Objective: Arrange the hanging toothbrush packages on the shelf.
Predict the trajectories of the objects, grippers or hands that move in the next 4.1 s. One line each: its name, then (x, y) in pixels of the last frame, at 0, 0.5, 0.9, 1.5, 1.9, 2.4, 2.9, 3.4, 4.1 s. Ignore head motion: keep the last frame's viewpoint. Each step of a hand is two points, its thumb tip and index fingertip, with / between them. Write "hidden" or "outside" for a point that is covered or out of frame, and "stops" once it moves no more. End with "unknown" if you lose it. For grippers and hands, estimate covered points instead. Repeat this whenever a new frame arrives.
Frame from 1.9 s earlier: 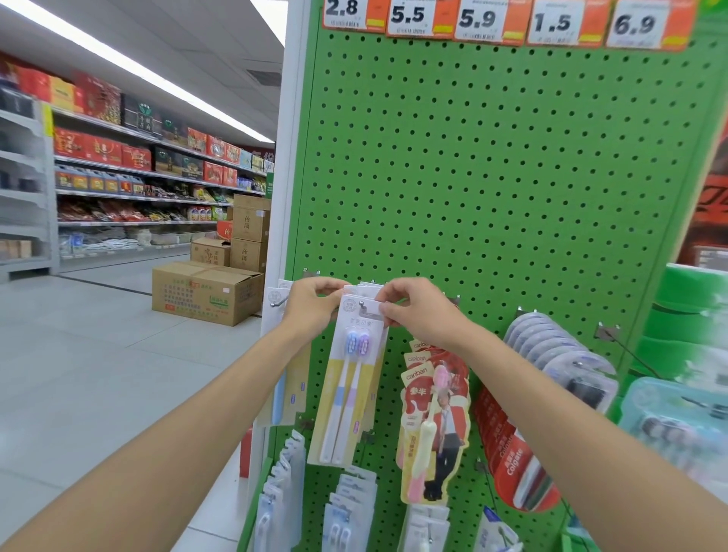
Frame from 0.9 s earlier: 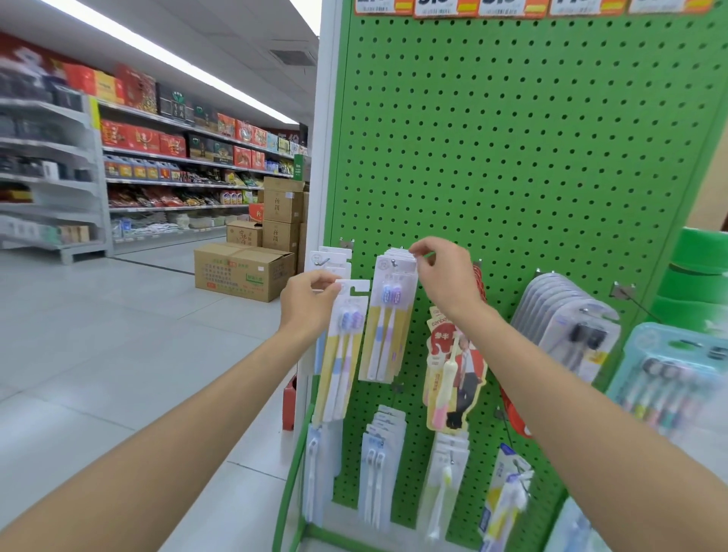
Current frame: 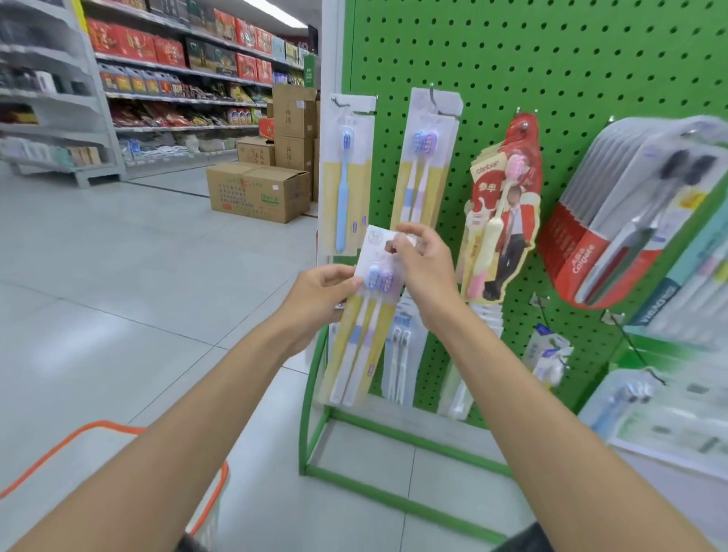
blue and purple toothbrush twin pack: (363, 319) (385, 333) (374, 324) (359, 315) (374, 342) (376, 364) (374, 350) (384, 343) (378, 219)
left hand: (360, 281)/(369, 280) (373, 292)/(382, 286) (350, 285)/(352, 278) (345, 291)/(339, 269) (346, 289)/(364, 277) (370, 300)/(393, 296) (355, 291)/(376, 288) (365, 287)/(377, 278) (367, 166)/(367, 166)
right hand: (401, 238)/(393, 229) (406, 299)/(387, 305) (380, 402)/(377, 393) (368, 403)/(397, 317) (370, 387)/(369, 363) (392, 296)/(394, 280) (394, 290)/(393, 276) (392, 299)/(373, 283) (432, 157)/(432, 120)

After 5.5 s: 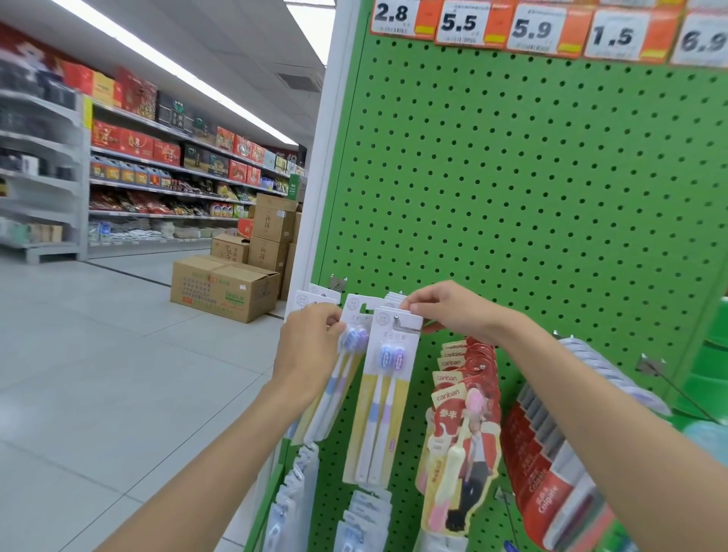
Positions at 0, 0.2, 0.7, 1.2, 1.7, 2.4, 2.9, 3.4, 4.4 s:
blue and purple toothbrush twin pack: (339, 370) (341, 369) (356, 367) (352, 376) hidden hidden hidden hidden hidden
orange and grey toothbrush twin pack: hidden hidden hidden hidden hidden (354, 369) (341, 388) (317, 436) outside
left hand: (337, 322)/(339, 333) (342, 321)/(344, 331) (360, 319)/(374, 320) (357, 298)/(374, 294) (391, 304)/(395, 306) (367, 292)/(368, 295) (340, 297)/(346, 296) (335, 318)/(334, 312) (278, 483)/(280, 471)
right hand: (411, 307)/(403, 322) (410, 307)/(402, 323) (418, 309)/(410, 310) (420, 310)/(417, 320) (421, 314)/(417, 323) (422, 308)/(414, 320) (406, 297)/(400, 288) (354, 345)/(373, 313) (306, 548)/(292, 551)

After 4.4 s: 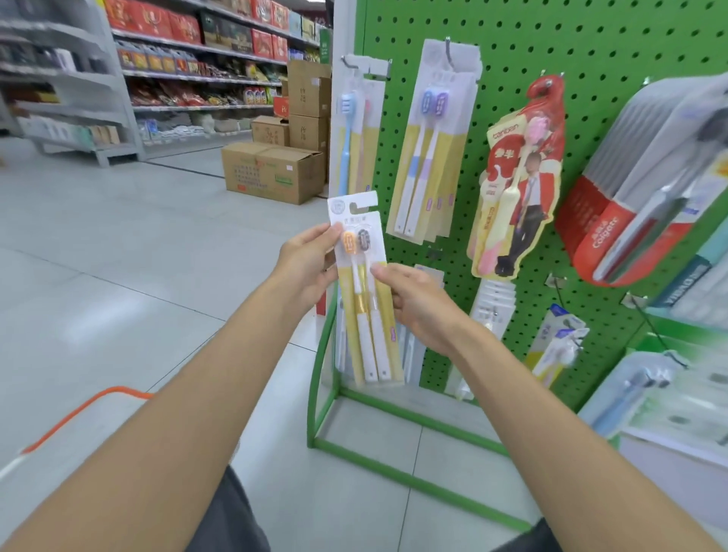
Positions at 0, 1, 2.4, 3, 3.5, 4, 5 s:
orange and grey toothbrush twin pack: (366, 291) (344, 286) (374, 325) (395, 301) (398, 213) (378, 116) (404, 123)
left hand: (341, 231)/(342, 229) (333, 243)/(336, 221) (413, 271)/(406, 282) (397, 245)/(402, 242) (399, 106)/(413, 91) (376, 13)/outside (411, 61)/(425, 47)
right hand: (370, 270)/(358, 280) (329, 355)/(346, 268) (428, 231)/(404, 243) (416, 237)/(408, 224) (442, 102)/(434, 77) (475, 20)/(459, 27) (466, 46)/(456, 48)

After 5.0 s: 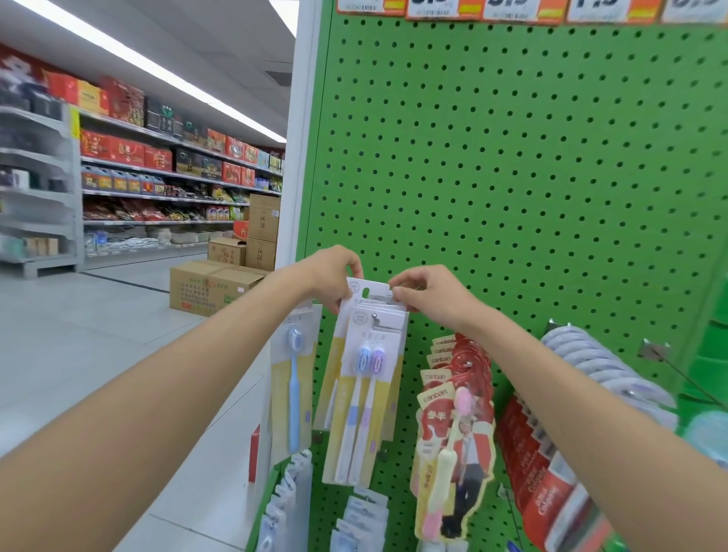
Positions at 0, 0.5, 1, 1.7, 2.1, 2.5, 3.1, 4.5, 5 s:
orange and grey toothbrush twin pack: (338, 355) (374, 299) hidden hidden hidden hidden hidden hidden hidden
orange and grey toothbrush twin pack: hidden hidden hidden (333, 360) (328, 377) (302, 421) outside outside outside
left hand: (345, 295)/(358, 286) (355, 307)/(373, 299) (375, 300)/(378, 299) (353, 289)/(354, 290) (324, 295)/(324, 304) (291, 315)/(302, 332) (310, 458)/(314, 449) (314, 551)/(307, 548) (259, 541)/(273, 513)
right hand: (395, 291)/(386, 290) (392, 296)/(389, 302) (396, 303)/(393, 311) (399, 286)/(391, 297) (387, 282)/(380, 282) (381, 311)/(364, 302) (341, 470)/(333, 481) outside outside

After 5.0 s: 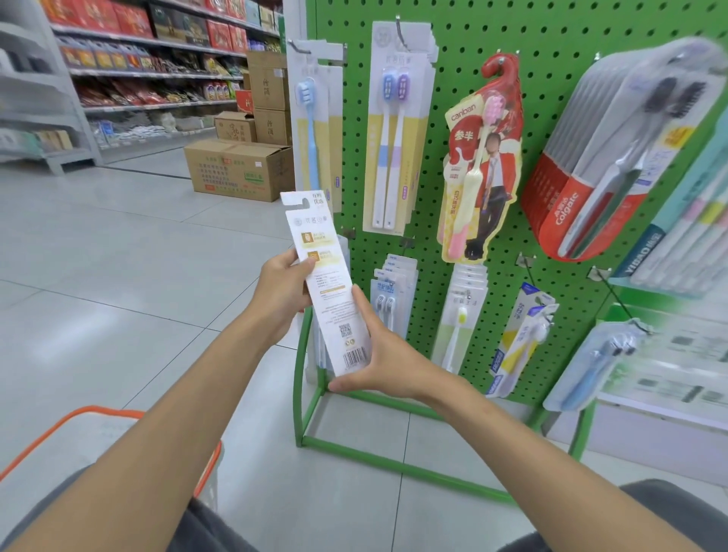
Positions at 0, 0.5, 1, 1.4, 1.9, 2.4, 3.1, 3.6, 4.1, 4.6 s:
orange and grey toothbrush twin pack: (329, 285) (350, 301) (358, 344) (369, 349) (345, 330) (356, 316) (328, 191) (343, 123) (355, 111) (368, 121)
left hand: (312, 263)/(320, 251) (335, 273)/(354, 268) (365, 308)/(379, 319) (374, 291)/(395, 321) (379, 291)/(361, 305) (365, 249)/(369, 249) (322, 90)/(331, 89) (338, 17)/(347, 29) (360, 26)/(364, 29) (381, 45)/(382, 44)
right hand: (326, 388)/(356, 286) (350, 358)/(363, 281) (401, 277)/(392, 266) (401, 269)/(392, 262) (394, 258)/(371, 263) (383, 253)/(371, 251) (419, 69)/(409, 55) outside (418, 37)/(400, 51) (452, 35)/(425, 39)

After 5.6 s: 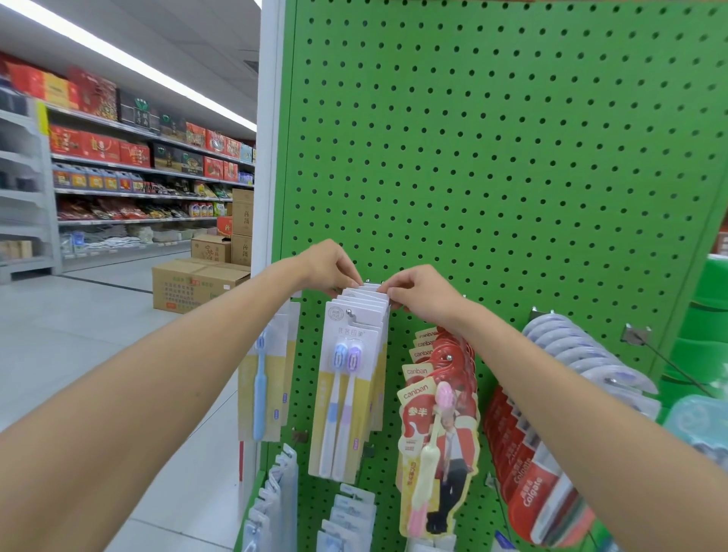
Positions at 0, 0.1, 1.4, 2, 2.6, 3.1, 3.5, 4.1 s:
blue and purple toothbrush twin pack: hidden hidden (281, 406) outside outside outside outside outside
left hand: (357, 287)/(360, 288) (355, 285)/(359, 286) (274, 307)/(278, 317) (267, 423)/(263, 418) outside (248, 509)/(256, 516) (232, 506)/(230, 493) (251, 534)/(252, 479)
right hand: (390, 292)/(377, 300) (389, 293)/(377, 301) (373, 294)/(355, 286) (308, 443)/(303, 444) (346, 534)/outside outside outside outside

